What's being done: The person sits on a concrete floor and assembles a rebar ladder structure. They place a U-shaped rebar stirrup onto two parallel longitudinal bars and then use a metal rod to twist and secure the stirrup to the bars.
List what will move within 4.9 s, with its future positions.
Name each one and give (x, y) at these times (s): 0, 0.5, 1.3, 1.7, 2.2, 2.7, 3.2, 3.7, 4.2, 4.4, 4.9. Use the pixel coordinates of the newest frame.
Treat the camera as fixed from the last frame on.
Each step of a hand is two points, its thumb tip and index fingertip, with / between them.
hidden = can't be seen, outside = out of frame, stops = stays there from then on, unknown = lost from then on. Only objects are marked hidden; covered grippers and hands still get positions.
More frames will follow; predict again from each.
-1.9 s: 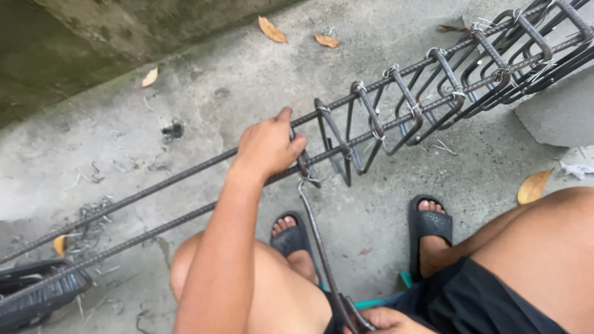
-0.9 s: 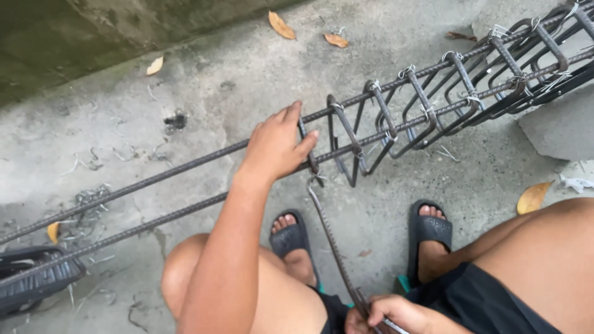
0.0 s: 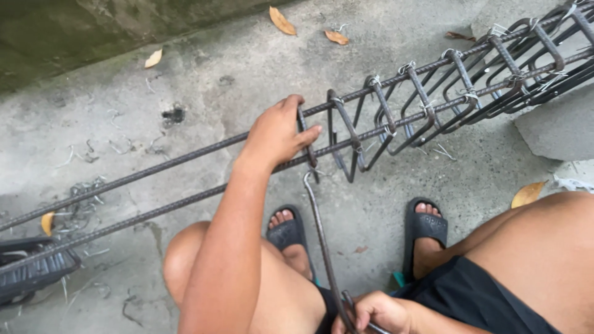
hooked metal tying rod: (328, 260) (325, 252) (337, 249) (334, 252) (327, 253) (330, 248) (348, 238) (369, 245) (369, 242) (365, 247) (350, 255)
left hand: (319, 129)/(302, 103) (313, 128)/(299, 106) (311, 128)/(296, 109) (309, 130)/(292, 116) (309, 128)/(293, 115) (308, 131)/(294, 105) (309, 127)/(292, 118) (308, 129)/(291, 118) (308, 128)/(291, 114) (308, 129)/(290, 109) (308, 131)/(291, 104)
right hand: (361, 323)/outside (338, 316)/(336, 319) (359, 299)/(356, 303) (351, 310)/(350, 304) (352, 304)/(342, 307) (329, 293)/(338, 292) (343, 270)/(352, 272) (376, 291)/(378, 286) (395, 276)/(378, 285) (385, 290)/(381, 291) (373, 325)/(385, 295)

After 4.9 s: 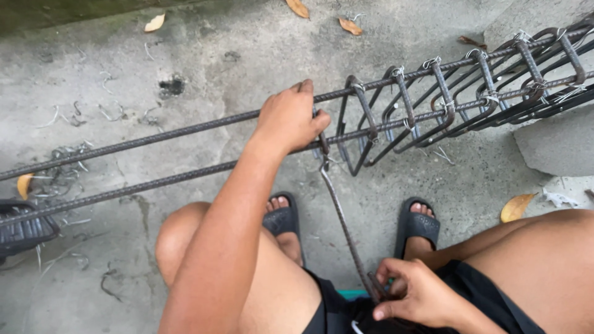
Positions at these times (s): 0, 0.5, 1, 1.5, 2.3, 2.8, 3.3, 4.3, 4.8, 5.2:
hooked metal tying rod: (352, 246) (339, 236) (333, 230) (338, 220) (329, 228) (329, 221) (360, 200) (358, 219) (375, 206) (394, 199)
rectangular rebar stirrup: (322, 139) (322, 140) (326, 140) (327, 143) (324, 147) (324, 148) stops
left hand: (324, 114)/(308, 83) (323, 115)/(309, 80) (326, 114)/(313, 79) (327, 115)/(320, 89) (326, 115)/(317, 93) (326, 116)/(315, 94) (326, 119)/(316, 95) (329, 114)/(317, 92) (328, 115)/(317, 95) (329, 122)/(317, 99)
right hand: (370, 317)/(384, 289) (343, 285)/(337, 277) (329, 269)/(330, 270) (339, 248)/(339, 251) (323, 266)/(334, 264) (323, 242)/(326, 252) (364, 212)/(366, 221) (367, 221)/(360, 248) (363, 227)/(379, 231) (387, 224)/(399, 223)

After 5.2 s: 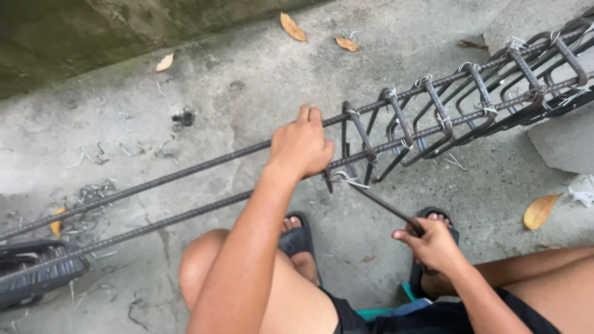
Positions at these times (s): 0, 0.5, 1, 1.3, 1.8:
hooked metal tying rod: (399, 213) (426, 205) (411, 230) (428, 216) (434, 211)
rectangular rebar stirrup: (328, 171) (331, 167) (332, 158) (330, 166) (327, 172)
right hand: (394, 239)/(406, 238) (445, 238)/(467, 234) (426, 257)/(434, 265) (441, 242)/(442, 244) (466, 242)/(474, 225)

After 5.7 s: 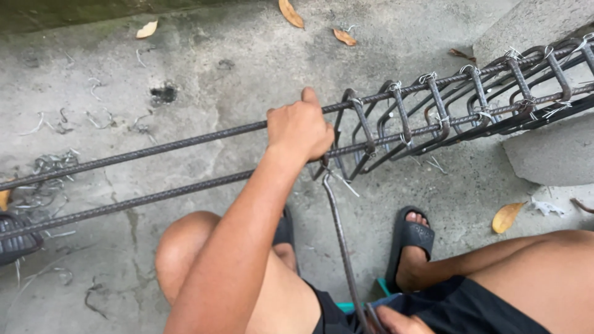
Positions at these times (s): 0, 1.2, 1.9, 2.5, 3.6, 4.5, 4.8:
hooked metal tying rod: (347, 263) (375, 223) (457, 187) (431, 228) hidden (356, 246) (366, 248)
left hand: (322, 124)/(308, 105) (321, 120)/(309, 103) (321, 124)/(314, 106) (318, 124)/(311, 104) (324, 123)/(311, 101) (326, 121)/(312, 94) (325, 121)/(311, 91)
right hand: (372, 331)/(380, 333) (384, 260)/(393, 264) (497, 216)/(516, 212) (475, 267)/(493, 256) unknown

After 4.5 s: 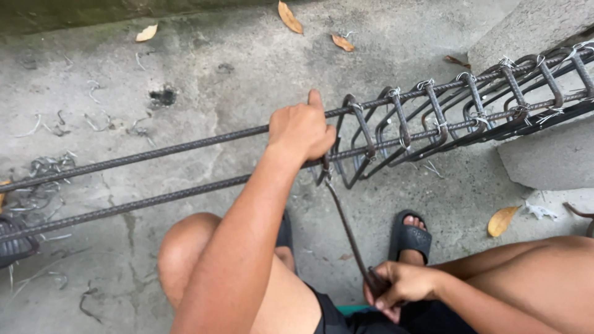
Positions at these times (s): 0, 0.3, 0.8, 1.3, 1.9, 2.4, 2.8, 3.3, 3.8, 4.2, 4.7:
hooked metal tying rod: (355, 249) (365, 251) (375, 241) (377, 232) (412, 209) (399, 227) (400, 227) (390, 245) (374, 247) (391, 236) (387, 228)
right hand: (378, 310)/(371, 304) (399, 332)/(395, 332) (404, 289)/(409, 278) (400, 267)/(405, 258) (456, 228)/(467, 227) (441, 252)/(457, 257) (438, 244)/(460, 267) (407, 293)/(396, 273) (403, 289)/(391, 284) (418, 267)/(428, 246) (424, 269)/(431, 260)

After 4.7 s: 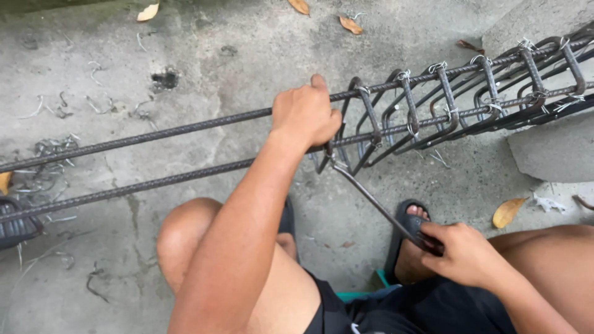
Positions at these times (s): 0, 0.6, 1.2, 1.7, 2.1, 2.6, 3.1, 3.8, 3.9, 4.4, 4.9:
hooked metal tying rod: (391, 218) (396, 210) (428, 252) (416, 257) (415, 257) (414, 258) (420, 257) (405, 142) (397, 143) (383, 144) (390, 139)
rectangular rebar stirrup: (329, 146) (329, 147) (334, 129) (330, 131) (327, 126) (330, 127) (328, 126) (328, 126) (328, 128) (328, 126) (319, 127)
left hand: (330, 112)/(316, 93) (329, 113)/(316, 94) (341, 129)/(327, 133) (355, 164)/(331, 155) (349, 157)/(330, 161) (344, 154)/(330, 162) (348, 163)/(332, 158) (333, 163)/(328, 161) (330, 163)/(331, 161) (323, 164)/(327, 164) (322, 171)/(323, 170)
right hand: (427, 260)/(434, 251) (440, 244)/(421, 222) (440, 252)/(442, 250) (430, 260)/(429, 253) (430, 260)/(428, 255) (429, 261)/(426, 256) (438, 263)/(433, 259) (423, 197)/(422, 173) (409, 191)/(409, 166) (392, 181)/(384, 165) (401, 181)/(390, 161)

